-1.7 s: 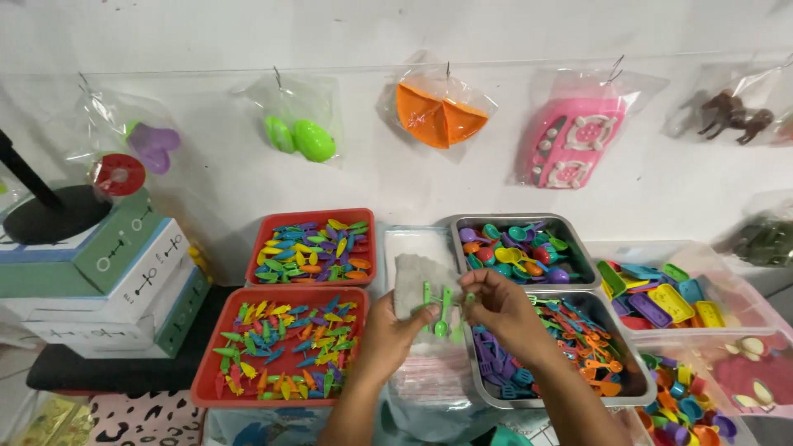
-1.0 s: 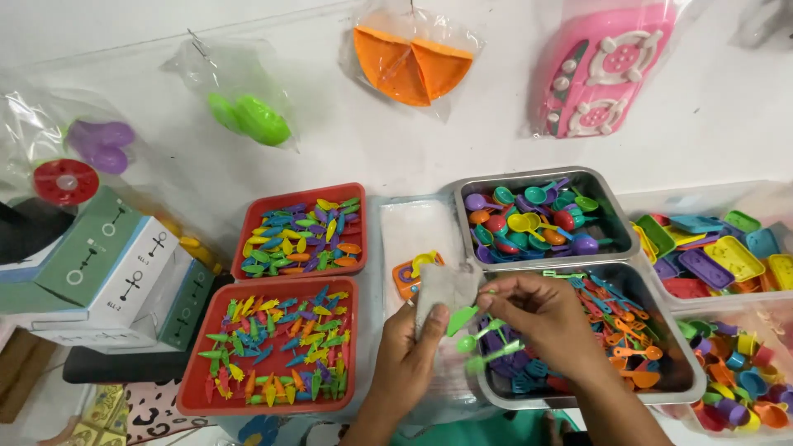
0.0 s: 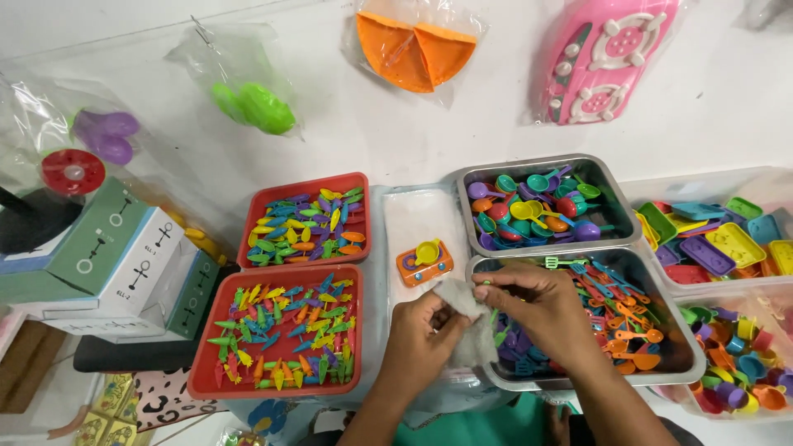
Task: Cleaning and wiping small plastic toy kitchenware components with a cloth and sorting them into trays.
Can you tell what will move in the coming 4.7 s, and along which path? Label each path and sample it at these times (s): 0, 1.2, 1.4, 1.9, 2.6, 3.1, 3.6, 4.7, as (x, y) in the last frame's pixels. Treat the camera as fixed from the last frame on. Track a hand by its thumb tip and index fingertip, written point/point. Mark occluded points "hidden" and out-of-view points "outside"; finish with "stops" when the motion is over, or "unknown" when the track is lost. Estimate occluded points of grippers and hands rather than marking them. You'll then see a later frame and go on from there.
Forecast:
grey and purple cloth: (466, 316) (432, 284) (436, 282) (452, 285) (430, 291) (457, 305) (450, 300) (452, 316)
green joined toy utensil set: (498, 325) (457, 261) (468, 265) (484, 255) (509, 279) (469, 281) (481, 284) (474, 287)
left hand: (471, 315)/(469, 314) (419, 285)/(415, 273) (423, 288)/(425, 281) (433, 291)/(438, 281) (376, 279)/(417, 266) (448, 300)/(456, 282) (421, 282)/(447, 273) (464, 307)/(458, 303)
right hand: (480, 295)/(476, 278) (478, 309)/(464, 279) (479, 308)/(469, 280) (495, 283)/(482, 282) (536, 279)/(529, 267) (491, 285)/(482, 280) (497, 288)/(490, 277) (485, 302)/(480, 289)

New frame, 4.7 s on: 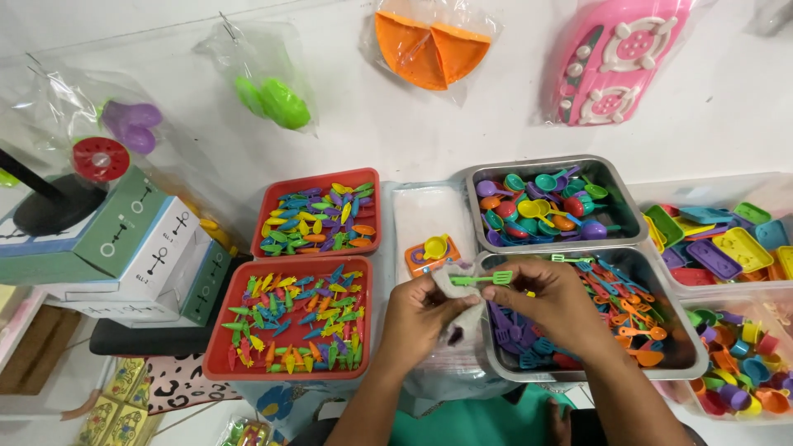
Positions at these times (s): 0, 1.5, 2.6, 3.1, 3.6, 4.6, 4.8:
grey and purple cloth: (458, 307) (466, 308) (451, 276) (437, 256) (458, 294) stops
green joined toy utensil set: (481, 280) (495, 321) (460, 259) (499, 244) (483, 283) (492, 287) (486, 290)
left hand: (470, 299)/(465, 295) (473, 303)/(474, 298) (445, 280)/(447, 259) (411, 269)/(431, 257) (440, 285)/(458, 276) (465, 297)/(445, 317) (452, 303)/(445, 310)
right hand: (491, 295)/(487, 282) (488, 299)/(478, 286) (485, 295)/(472, 271) (518, 262)/(514, 258) (503, 288)/(496, 277) (500, 292)/(491, 287) (496, 293)/(488, 289)

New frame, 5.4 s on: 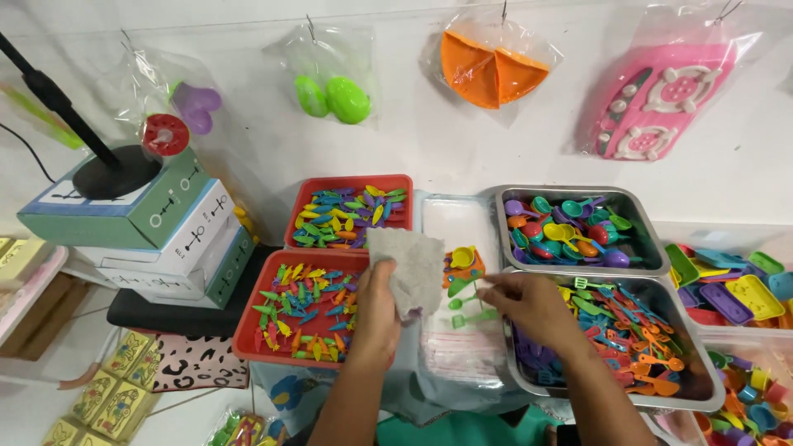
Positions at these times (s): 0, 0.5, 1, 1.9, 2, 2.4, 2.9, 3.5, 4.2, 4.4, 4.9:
grey and purple cloth: (409, 266) (482, 295) (510, 291) (513, 276) (509, 277) (518, 277) (479, 301) (493, 323) (492, 318) (497, 317) (520, 269)
yellow toy corn piece: hidden hidden hidden hidden (328, 211) (338, 204) (392, 248) (484, 321) (486, 323) (490, 319) (479, 285)
left hand: (398, 252)/(398, 259) (478, 301)/(474, 290) (458, 278)/(453, 262) (330, 213)/(314, 206) (339, 217)/(315, 209) (342, 210)/(336, 207) (461, 313)/(463, 284) (480, 309)/(477, 297) (475, 309)/(473, 296) (480, 306)/(480, 298) (471, 301)/(463, 280)
right hand: (485, 299)/(492, 285) (502, 294)/(494, 277) (527, 281)/(515, 269) (528, 268)/(514, 262) (524, 268)/(510, 261) (535, 265)/(524, 258) (512, 298)/(485, 290) (497, 310)/(499, 305) (495, 309)/(485, 298) (498, 301)/(495, 294) (541, 275)/(524, 259)

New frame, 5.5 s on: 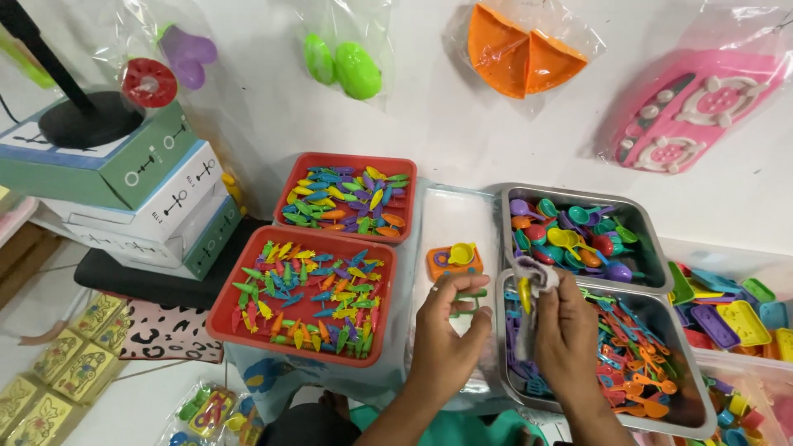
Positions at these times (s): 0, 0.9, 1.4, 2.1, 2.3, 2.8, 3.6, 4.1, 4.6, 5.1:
grey and purple cloth: (525, 297) (516, 302) (533, 291) (540, 271) (538, 274) (542, 271) (502, 276) (513, 285) (501, 290) (524, 273)
yellow toy corn piece: (524, 294) (493, 290) (476, 290) (456, 290) (456, 290) (456, 290) hidden hidden hidden hidden
green toy carrot piece: hidden hidden hidden hidden hidden (281, 263) (494, 284) (488, 276) (483, 269) (478, 261)
left hand: (485, 318)/(489, 283) (489, 304)/(475, 272) (459, 291)/(457, 266) (270, 295)/(273, 277) (290, 278)/(278, 267) (289, 268)/(279, 262) (493, 289)/(491, 280) (500, 305)/(497, 286) (497, 310)/(490, 295) (473, 282)/(467, 265)
right hand: (543, 290)/(527, 277) (532, 282)/(520, 274) (565, 271)/(548, 264) (573, 263)/(567, 258) (568, 262)/(566, 264) (578, 262)/(566, 260) (521, 304)/(504, 280) (517, 291)/(515, 292) (514, 301)/(504, 284) (553, 274)/(532, 256)

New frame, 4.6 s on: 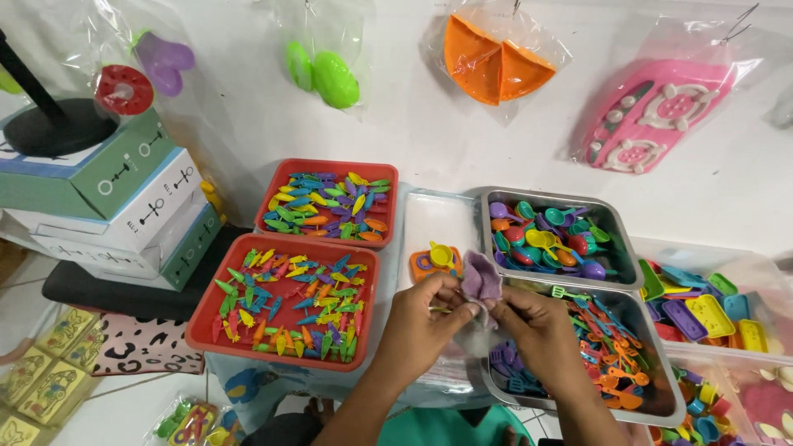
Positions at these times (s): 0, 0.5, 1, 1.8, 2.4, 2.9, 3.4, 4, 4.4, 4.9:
grey and purple cloth: (480, 295) (501, 278) (509, 301) (494, 288) (551, 276) (491, 311) (492, 318) (491, 335) (500, 218) (486, 196)
green toy carrot piece: (459, 274) (455, 267) (509, 287) (476, 275) (446, 297) hidden hidden (443, 296) stops
left hand: (475, 315)/(469, 300) (452, 288)/(446, 271) (459, 301)/(465, 278) (478, 301)/(465, 275) (440, 300)/(444, 291) (490, 308)/(480, 290) (479, 314)/(467, 311) (495, 324)/(467, 321) (425, 304)/(419, 269) (412, 323)/(416, 314)
right hand: (492, 305)/(482, 289) (528, 278)/(509, 261) (521, 281)/(504, 276) (498, 292)/(494, 310) (567, 260)/(571, 252) (501, 293)/(500, 290) (502, 322)/(506, 303) (494, 334)/(484, 313) (527, 209)/(521, 197) (493, 241)/(493, 244)

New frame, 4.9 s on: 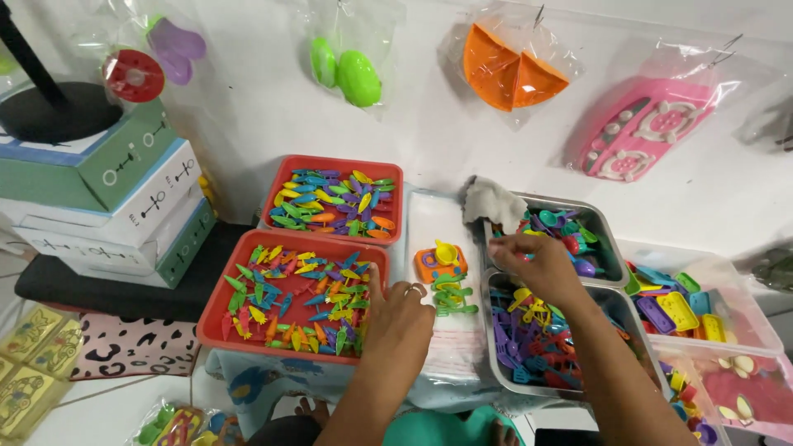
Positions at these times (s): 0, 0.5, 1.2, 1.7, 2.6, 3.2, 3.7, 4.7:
grey and purple cloth: (493, 204) (479, 211) (459, 284) (414, 254) (419, 255) (421, 253) (462, 261) (467, 287)
left hand: (423, 323)/(425, 315) (438, 284)/(434, 271) (465, 272)/(442, 258) (413, 250)/(414, 239) (422, 252)/(421, 247) (423, 250)/(423, 246) (460, 267)/(468, 290) (469, 301)/(477, 291)
right hand: (499, 246)/(497, 250) (473, 236)/(489, 200) (483, 244)/(473, 238) (530, 269)/(532, 267) (536, 237)/(545, 230) (529, 233)/(530, 224) (509, 273)/(504, 237) (483, 321)/(477, 314)

